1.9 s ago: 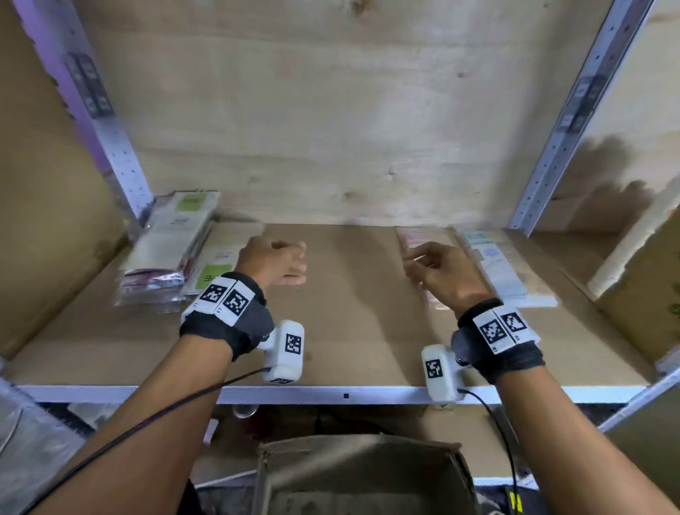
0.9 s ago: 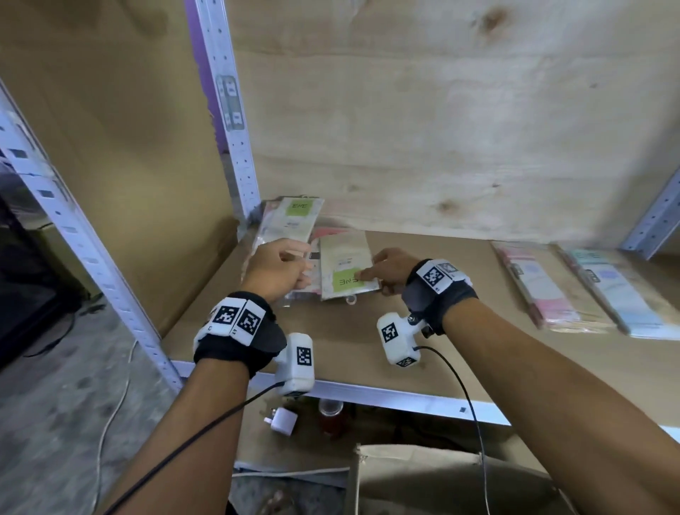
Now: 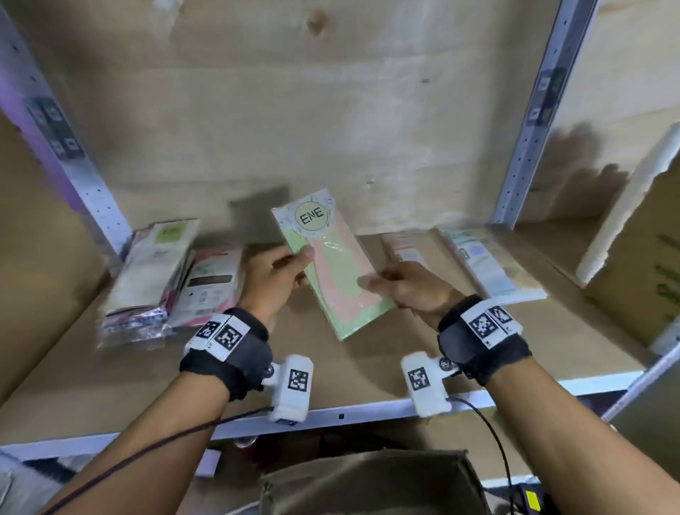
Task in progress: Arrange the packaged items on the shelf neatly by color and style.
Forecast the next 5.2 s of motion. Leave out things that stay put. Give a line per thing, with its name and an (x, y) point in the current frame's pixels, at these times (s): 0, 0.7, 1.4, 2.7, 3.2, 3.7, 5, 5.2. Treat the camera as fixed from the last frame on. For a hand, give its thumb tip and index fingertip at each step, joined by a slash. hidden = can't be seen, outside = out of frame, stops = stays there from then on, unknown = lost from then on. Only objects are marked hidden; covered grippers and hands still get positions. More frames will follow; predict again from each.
green packet with pink sock: (333, 263) (355, 308) (359, 279) (354, 282) (357, 276) (357, 262) stops
pink stocking packet: (208, 285) (208, 285) (208, 285) (208, 285) (208, 285) (208, 285) (219, 291) (246, 293)
left hand: (311, 252)/(314, 255) (299, 254)/(306, 267) (341, 302)/(334, 309) (349, 305)/(339, 297) (354, 296)/(345, 292) (352, 295)/(342, 289) (173, 293)/(175, 289) (210, 280)/(208, 282)
right hand: (363, 279)/(371, 288) (396, 309)/(393, 312) (382, 294)/(382, 287) (368, 299)/(377, 283) (368, 296)/(377, 282) (369, 295)/(377, 281) (233, 309)/(240, 305) (269, 296)/(267, 291)

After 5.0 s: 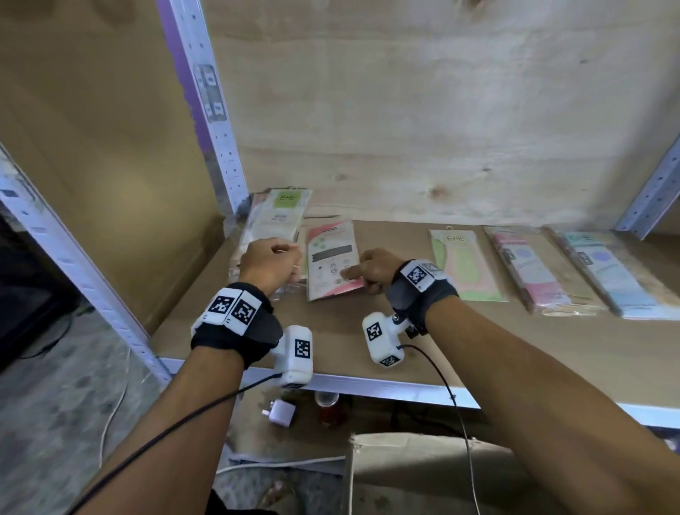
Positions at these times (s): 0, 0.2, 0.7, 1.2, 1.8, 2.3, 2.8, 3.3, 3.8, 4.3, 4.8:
pink stocking packet: (333, 258) (363, 264) (398, 250) (456, 274) (458, 297) (458, 290) (476, 272) (509, 244) (547, 253) (541, 265) (541, 262)
left hand: (299, 253)/(302, 250) (334, 246)/(329, 248) (391, 236)/(392, 234) (417, 233)/(416, 229) (388, 247)/(391, 256) (397, 224)/(394, 247) (375, 224)/(400, 246) (493, 255)/(497, 256) (536, 272)/(526, 259) (536, 286)/(523, 272) (522, 276)/(505, 265)
right hand: (344, 276)/(352, 274) (386, 270)/(381, 265) (445, 288)/(438, 263) (498, 289)/(495, 277) (518, 307)/(502, 289) (521, 301)/(503, 287) (534, 287)/(524, 275) (541, 270)/(547, 265) (577, 273)/(589, 263) (573, 288)/(587, 282) (583, 268)/(592, 256)

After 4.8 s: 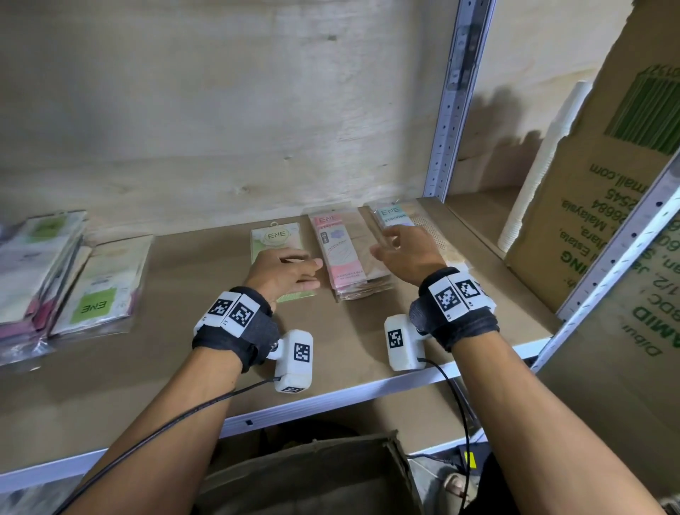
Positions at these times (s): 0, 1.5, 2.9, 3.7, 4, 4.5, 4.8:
green packet with beige sock: (105, 284) (93, 280) (219, 274) (224, 307) (207, 281) (243, 244) (245, 222)
left hand: (320, 267)/(311, 256) (15, 312)/(19, 308) (189, 252)/(198, 248) (153, 252)/(177, 261) (147, 246)/(188, 265) (222, 263)/(229, 260) (236, 254)/(239, 237)
right hand: (372, 246)/(384, 231) (128, 297)/(133, 295) (259, 286)/(265, 287) (274, 293)/(267, 296) (264, 282)/(260, 284) (283, 270)/(281, 260) (291, 247)/(296, 225)

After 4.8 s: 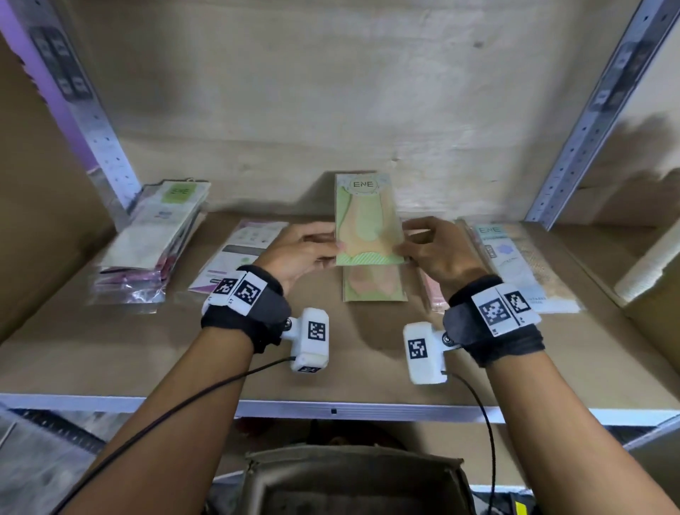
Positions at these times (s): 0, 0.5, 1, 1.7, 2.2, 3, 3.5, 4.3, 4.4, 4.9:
green packet with beige sock: (368, 219) (369, 255) stops
purple stocking packet: (238, 255) (238, 255) (238, 255) (238, 255) (253, 252) (283, 266) (340, 220) (367, 296) (367, 295) (364, 301)
left hand: (345, 247)/(347, 231) (344, 285)/(340, 269) (351, 287)/(343, 272) (355, 286)/(342, 271) (253, 246)/(246, 239) (218, 291)/(240, 251) (305, 237)/(294, 247) (308, 221)/(311, 228) (306, 221)/(309, 228) (304, 214)/(309, 242)
right hand: (396, 249)/(402, 229) (387, 267)/(401, 252) (387, 270)/(399, 257) (388, 271)/(401, 260) (323, 278)/(317, 267) (291, 277)/(304, 261) (378, 240)/(367, 234) (406, 291)/(400, 297) (411, 294)/(404, 298) (414, 302)/(412, 312)

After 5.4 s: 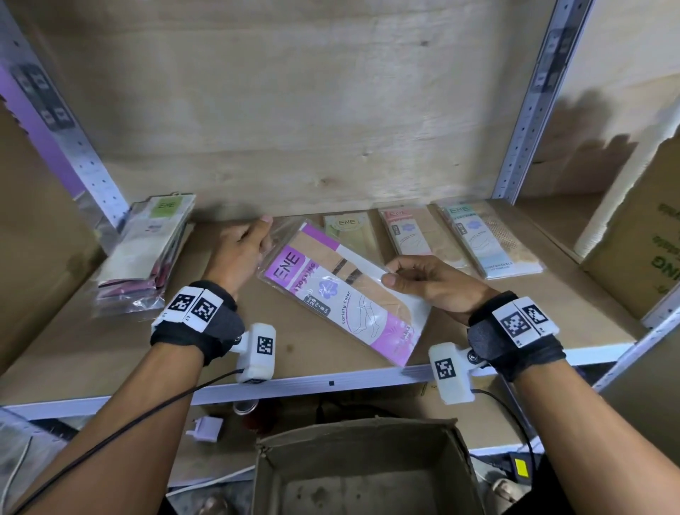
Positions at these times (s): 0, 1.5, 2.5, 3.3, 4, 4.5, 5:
purple stocking packet: (344, 290) (324, 250) (489, 220) (487, 237) (484, 230) stops
left hand: (269, 214)/(266, 251) (308, 281)/(307, 278) (499, 240)/(474, 232) (492, 253)/(463, 234) (369, 233)/(362, 236) (170, 240)/(170, 246) (109, 263)/(109, 262)
right hand: (384, 278)/(383, 287) (337, 255)/(342, 252) (530, 236)/(536, 222) (530, 248)/(532, 235) (480, 244)/(476, 240) (288, 267)/(281, 263) (155, 247)/(165, 248)

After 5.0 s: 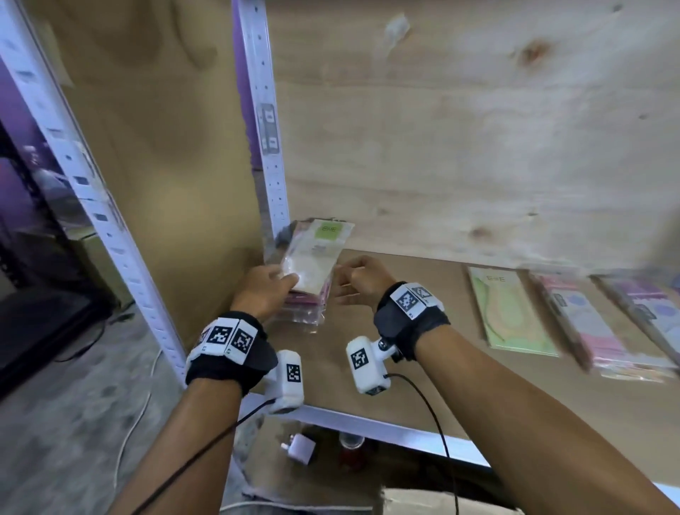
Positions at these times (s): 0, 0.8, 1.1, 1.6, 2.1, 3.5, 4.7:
green packet with white sock: (317, 255) (332, 269) (370, 286) (430, 278) (475, 318) (509, 299) (501, 305)
left hand: (294, 274)/(287, 272) (307, 287)/(311, 283) (365, 269)/(352, 275) (443, 279)/(441, 275) (480, 297)/(473, 289) (518, 338)/(502, 330) (502, 334)/(483, 322)
right hand: (335, 269)/(341, 271) (355, 300)/(356, 295) (410, 312)/(405, 304) (500, 344)/(489, 317) (542, 335)/(533, 323) (551, 324)/(556, 317) (547, 331)/(551, 308)

